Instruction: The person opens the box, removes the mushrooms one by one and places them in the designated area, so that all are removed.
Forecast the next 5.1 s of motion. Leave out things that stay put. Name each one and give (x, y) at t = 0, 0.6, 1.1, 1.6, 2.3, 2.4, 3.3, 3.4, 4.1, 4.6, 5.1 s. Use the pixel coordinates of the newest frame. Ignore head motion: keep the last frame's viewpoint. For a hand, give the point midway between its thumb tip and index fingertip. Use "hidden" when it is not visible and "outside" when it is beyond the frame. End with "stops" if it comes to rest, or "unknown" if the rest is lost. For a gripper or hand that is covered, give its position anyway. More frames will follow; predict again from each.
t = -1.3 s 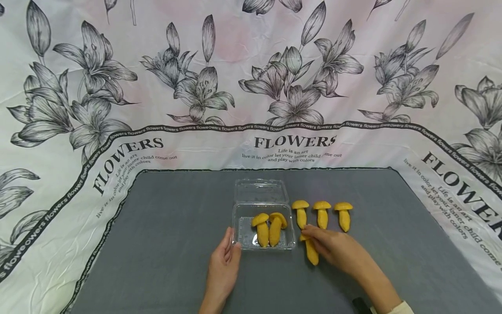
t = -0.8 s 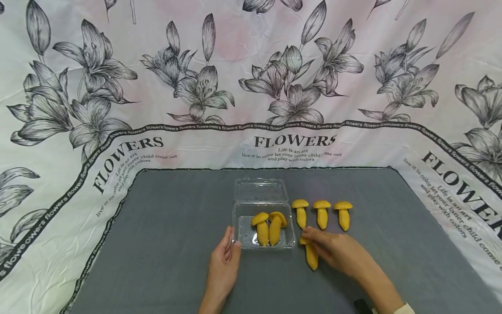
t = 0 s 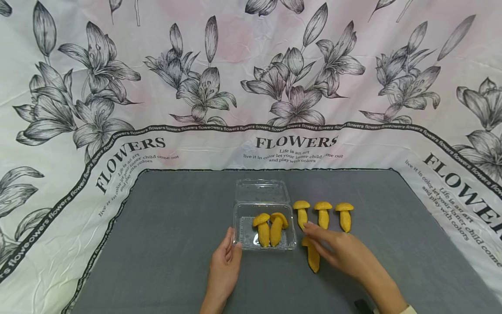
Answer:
yellow mushroom: (263, 229) (263, 229) (263, 229) (263, 229) (263, 231) (263, 231) (263, 231) (263, 231) (273, 224) (301, 222) (321, 228)
right hand: (310, 235) (287, 217) (268, 216) (261, 221) (262, 223) (262, 223) (266, 222) (266, 222) (275, 213) (302, 212) (321, 218)

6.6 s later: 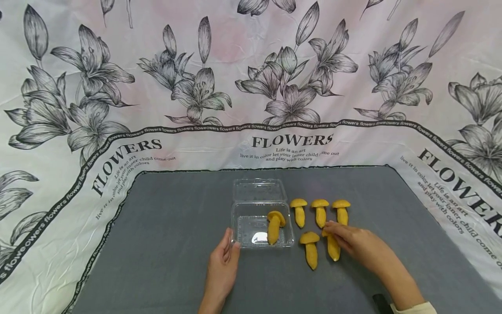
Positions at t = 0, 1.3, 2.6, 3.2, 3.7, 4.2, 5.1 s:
yellow mushroom with tilted cap: (275, 227) (275, 227) (271, 226) (268, 226) (265, 228) (264, 228) (283, 218)
right hand: (330, 233) (324, 226) (277, 219) (270, 221) (268, 218) (268, 215) (285, 204)

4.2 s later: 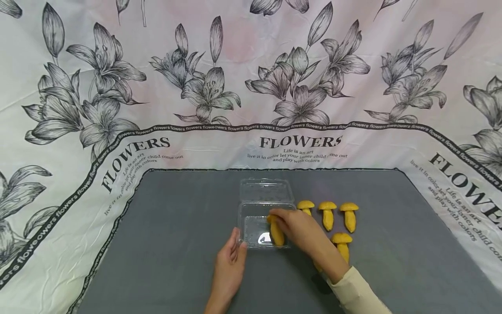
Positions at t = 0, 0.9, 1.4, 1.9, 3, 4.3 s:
yellow mushroom with tilted cap: (276, 229) (293, 221) (314, 218) (337, 221) (365, 244) (364, 247)
right hand: (275, 216) (293, 205) (316, 204) (338, 207) (363, 226) (362, 232)

